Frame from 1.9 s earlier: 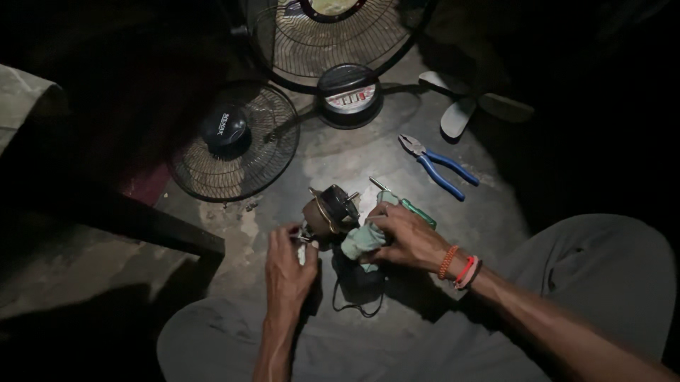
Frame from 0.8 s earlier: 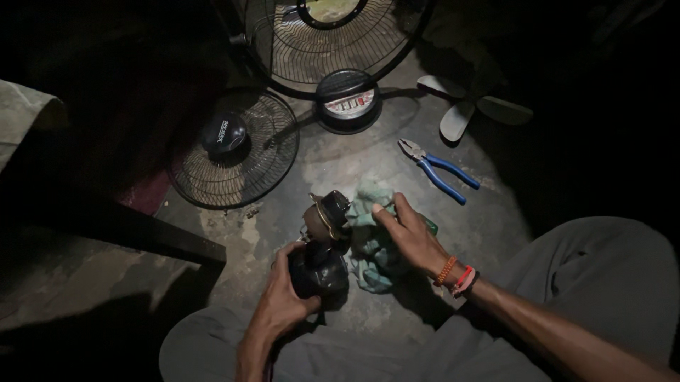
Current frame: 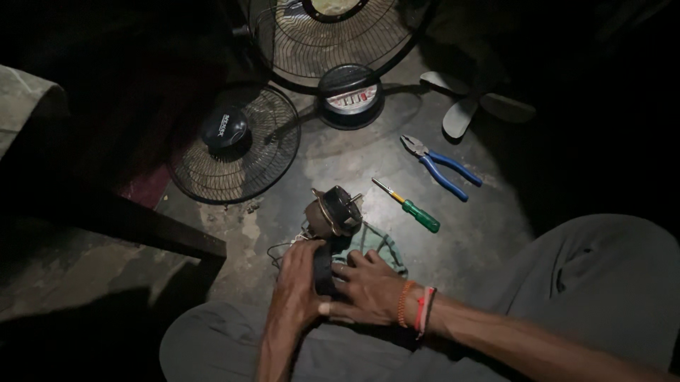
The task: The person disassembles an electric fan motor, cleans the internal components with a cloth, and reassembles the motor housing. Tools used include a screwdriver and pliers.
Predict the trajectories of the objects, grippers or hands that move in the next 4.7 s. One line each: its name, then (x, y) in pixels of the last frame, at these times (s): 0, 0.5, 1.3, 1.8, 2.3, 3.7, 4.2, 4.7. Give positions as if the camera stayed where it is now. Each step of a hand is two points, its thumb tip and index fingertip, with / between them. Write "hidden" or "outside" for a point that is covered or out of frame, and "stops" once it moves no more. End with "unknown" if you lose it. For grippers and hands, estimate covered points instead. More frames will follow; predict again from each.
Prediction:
light green cloth: (374, 248) (349, 259) (391, 248) (357, 261) (380, 274) (390, 292) (388, 254) (316, 242)
left hand: (330, 298)/(320, 241) (334, 298)/(308, 238) (324, 296)/(312, 238) (328, 296)/(308, 237) (336, 294)/(309, 231) (334, 287)/(300, 234) (333, 303)/(310, 244) (337, 298)/(314, 239)
right hand: (325, 310)/(336, 291) (391, 259)/(387, 240) (358, 292)/(351, 284) (404, 261)/(397, 248) (381, 234)/(389, 228) (360, 245)/(357, 231) (378, 201)/(383, 191) (309, 285)/(314, 265)

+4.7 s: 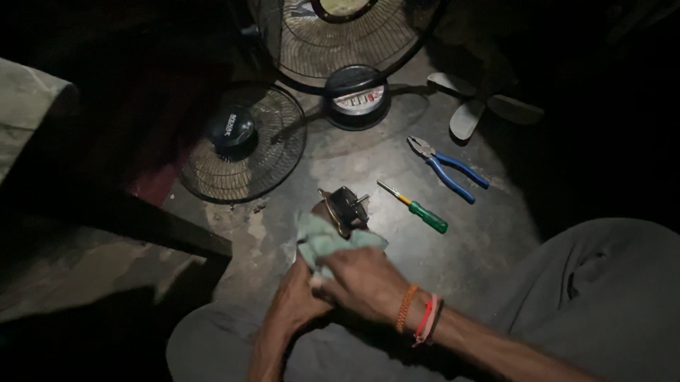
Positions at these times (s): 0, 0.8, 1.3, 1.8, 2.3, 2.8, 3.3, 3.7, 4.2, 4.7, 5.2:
light green cloth: (327, 240) (325, 247) (335, 255) (357, 272) (377, 262) (389, 311) stops
green-handled screwdriver: (415, 208) (415, 208) (415, 208) (415, 208) (415, 208) (400, 205) (360, 239) (340, 274) (347, 255) (353, 259) (352, 275)
left hand: (341, 298)/(318, 238) (338, 300)/(318, 241) (338, 292)/(308, 239) (349, 291)/(314, 247) (349, 288)/(319, 256) (350, 291)/(318, 249) (350, 296)/(319, 247) (348, 298)/(322, 248) (347, 295)/(320, 242) (347, 294)/(323, 238) (353, 296)/(322, 243)
right hand: (314, 284)/(320, 264) (327, 271)/(329, 264) (407, 227)/(384, 218) (375, 212)/(369, 190) (393, 228)/(386, 208) (412, 208)/(419, 192) (391, 231)/(388, 216) (358, 258)/(359, 234) (366, 231)/(375, 212) (369, 224)/(384, 202) (358, 261)/(367, 228)

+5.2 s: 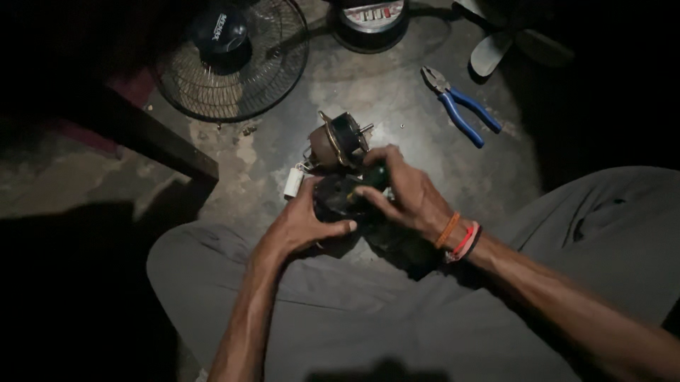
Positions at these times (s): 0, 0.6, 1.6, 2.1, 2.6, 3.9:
green-handled screwdriver: (367, 184) (365, 166) (367, 170) (360, 168) (373, 165) (377, 159)
right hand: (361, 191)/(373, 158) (361, 171)/(377, 147) (363, 176)/(378, 152) (361, 176)/(374, 156) (375, 163)/(392, 144) (379, 155)/(399, 138)

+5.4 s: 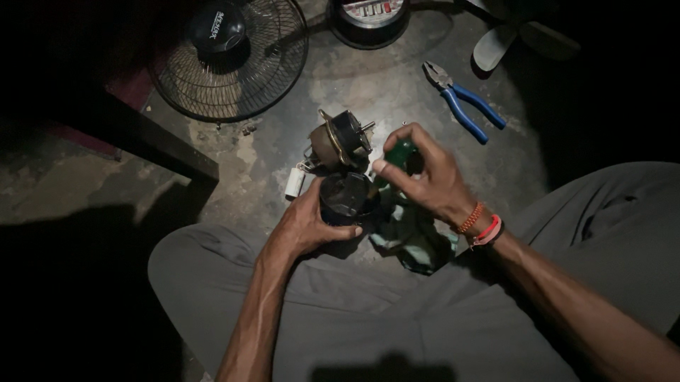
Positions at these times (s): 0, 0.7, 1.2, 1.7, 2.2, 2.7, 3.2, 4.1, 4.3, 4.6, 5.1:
light green cloth: (410, 228) (410, 228) (427, 213) (369, 233) (359, 238) (421, 205) (480, 175) (369, 171) (367, 171) (376, 179) (394, 195)
green-handled screwdriver: (387, 164) (423, 136) (419, 127) stops
left hand: (356, 236)/(336, 174) (352, 229)/(326, 171) (354, 229)/(331, 170) (347, 240)/(335, 177) (355, 230)/(339, 166) (353, 232)/(340, 177) (349, 235)/(336, 173) (344, 224)/(334, 170) (341, 230)/(333, 173) (341, 225)/(335, 173) (351, 233)/(330, 165)
right hand: (380, 164)/(394, 147) (432, 131)/(462, 121) (415, 185)/(418, 170) (341, 210)/(334, 199) (358, 211)/(338, 197) (350, 214)/(346, 206) (420, 201)/(409, 196) (345, 204)/(347, 192) (349, 210)/(350, 196) (355, 222)/(353, 216) (402, 163)/(386, 145)

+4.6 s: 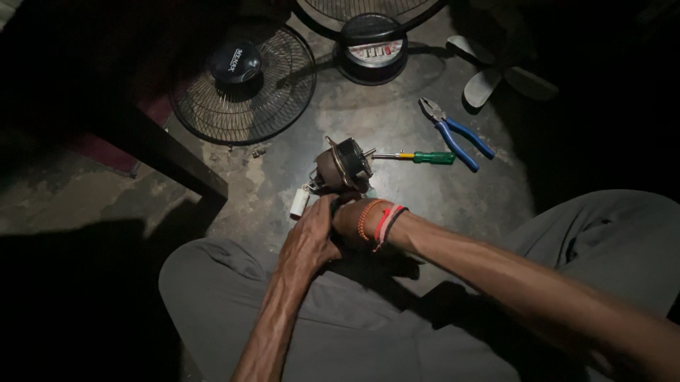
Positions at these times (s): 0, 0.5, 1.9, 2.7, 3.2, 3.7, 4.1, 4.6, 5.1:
light green cloth: (375, 202) (393, 218) (408, 205) (434, 192) stops
black plastic motor housing: (344, 221) (356, 218) (354, 216) (358, 214) (368, 215) (370, 208) (370, 209) (380, 202) (386, 187)
left hand: (340, 246)/(336, 196) (350, 254)/(331, 188) (366, 249)/(334, 192) (372, 243)/(340, 198) (333, 203)/(349, 210) (349, 240)/(353, 208) (362, 246)/(358, 223) (366, 243)/(354, 240) (362, 255)/(357, 252)
right hand: (354, 244)/(352, 238) (399, 187)/(385, 171) (408, 179)/(410, 174) (371, 232)/(382, 184) (383, 201)/(384, 181) (390, 190)/(382, 181) (379, 196)/(382, 188) (390, 173)/(376, 187) (400, 159)/(386, 180)

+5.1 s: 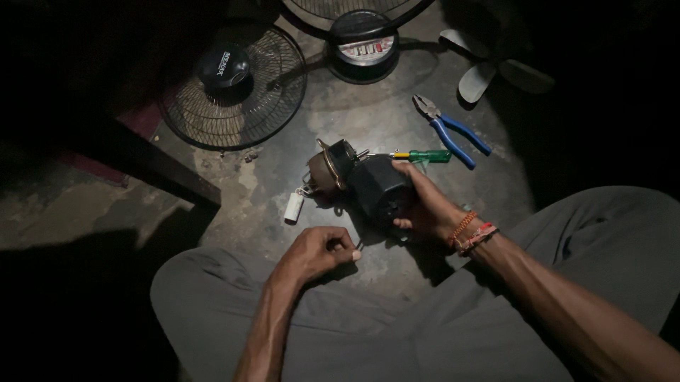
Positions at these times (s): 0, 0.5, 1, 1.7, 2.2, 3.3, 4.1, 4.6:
black plastic motor housing: (379, 188) (381, 192) (375, 195) (366, 194) (368, 192) (368, 192) (343, 224) (340, 237)
metal fan motor with wiring: (334, 167) (334, 167) (335, 168) (291, 163) stops
left hand: (357, 257)/(352, 254) (352, 238)/(343, 231) (336, 199)/(342, 141) (277, 151)/(282, 161) (313, 195)/(269, 186) (322, 203)/(324, 203) (306, 190)/(313, 201) (347, 243)/(318, 199)
right hand: (393, 159)/(379, 180) (400, 165)/(384, 176) (394, 167)/(380, 188) (382, 167)/(376, 188) (384, 167)/(374, 190) (387, 165)/(377, 187) (362, 200)/(364, 196) (362, 203)/(362, 200)

